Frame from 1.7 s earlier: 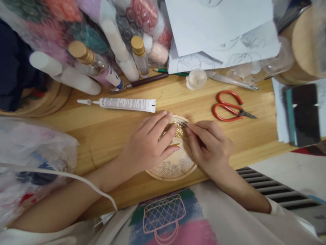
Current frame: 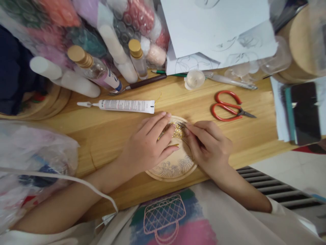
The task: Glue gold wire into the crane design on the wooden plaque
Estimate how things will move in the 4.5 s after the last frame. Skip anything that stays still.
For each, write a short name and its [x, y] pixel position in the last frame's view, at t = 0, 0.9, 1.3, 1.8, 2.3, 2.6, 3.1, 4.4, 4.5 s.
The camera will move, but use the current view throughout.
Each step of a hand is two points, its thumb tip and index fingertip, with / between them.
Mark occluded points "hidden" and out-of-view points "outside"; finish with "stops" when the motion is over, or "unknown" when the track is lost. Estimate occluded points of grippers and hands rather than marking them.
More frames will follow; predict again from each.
dark tweezers: [190, 131] [190, 130] [190, 130] [189, 130] [190, 131] [190, 131] [191, 131] [180, 110] [178, 109]
left hand: [177, 145]/[173, 127] [176, 146]/[174, 128] [176, 147]/[175, 127] [177, 145]/[175, 126] [178, 143]/[174, 128] [178, 143]/[173, 128] [178, 144]/[174, 126] [154, 121]/[149, 124] [152, 121]/[149, 123]
right hand: [189, 131]/[183, 127] [190, 131]/[184, 127] [189, 131]/[183, 126] [189, 131]/[184, 126] [189, 130]/[184, 126] [189, 130]/[184, 126] [188, 130]/[184, 127] [176, 113]/[174, 112] [176, 112]/[173, 111]

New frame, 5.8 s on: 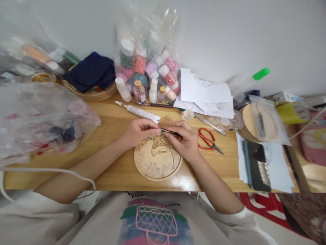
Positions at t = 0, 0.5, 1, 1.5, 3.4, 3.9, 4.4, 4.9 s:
dark tweezers: [171, 132] [171, 132] [179, 127] [181, 127] [178, 125] [177, 125] [179, 126] [180, 128]
left hand: [161, 131]/[158, 130] [160, 129]/[158, 128] [158, 122]/[153, 123] [153, 114]/[149, 124] unknown
right hand: [166, 133]/[164, 129] [167, 133]/[165, 130] [175, 126]/[172, 124] [178, 126]/[175, 125] [177, 127]/[174, 126] [177, 127]/[174, 127] stops

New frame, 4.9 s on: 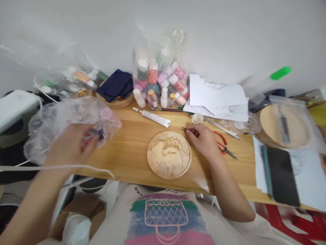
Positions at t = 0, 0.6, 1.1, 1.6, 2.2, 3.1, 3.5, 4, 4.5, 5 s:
thin gold wire strand: hidden hidden [139, 131] [141, 127] [173, 135] [179, 133] stops
left hand: [87, 143]/[90, 134] [139, 122]/[136, 125] [137, 128]/[134, 132] [140, 124]/[136, 127] [168, 136]/[170, 140] [177, 130]/[176, 135] stops
right hand: [188, 131]/[185, 131] [187, 131]/[185, 131] [187, 129]/[180, 121] [179, 138]/[174, 136] [179, 136]/[171, 134] [181, 134]/[175, 133] [184, 134]/[178, 134] [185, 134]/[181, 132] [184, 134]/[180, 135] [187, 134]/[182, 133]

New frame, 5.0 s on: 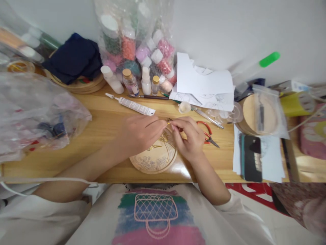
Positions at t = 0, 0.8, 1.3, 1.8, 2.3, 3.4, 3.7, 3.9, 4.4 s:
dark tweezers: [173, 121] [174, 123] [176, 123] [176, 123] [176, 121] [183, 133] [183, 134] [182, 135] [178, 130]
thin gold wire strand: [167, 126] [168, 125] [162, 125] [161, 125] [160, 124] hidden hidden hidden [164, 128]
round wooden crane plaque: [153, 148] [153, 148] [153, 148] [153, 148] [153, 148] [160, 151] stops
left hand: [163, 124]/[162, 129] [164, 122]/[162, 127] [162, 123]/[162, 126] [158, 123]/[159, 127] [156, 122]/[159, 126] [155, 127]/[154, 134] [155, 126]/[153, 134] [155, 126]/[157, 131] [160, 126]/[162, 129]
right hand: [173, 126]/[167, 126] [172, 124]/[168, 125] [172, 123]/[171, 124] [175, 123]/[174, 123] [175, 122]/[170, 119] [177, 131]/[175, 128] [179, 134]/[176, 129] [179, 135]/[176, 131] [165, 127]/[169, 136]

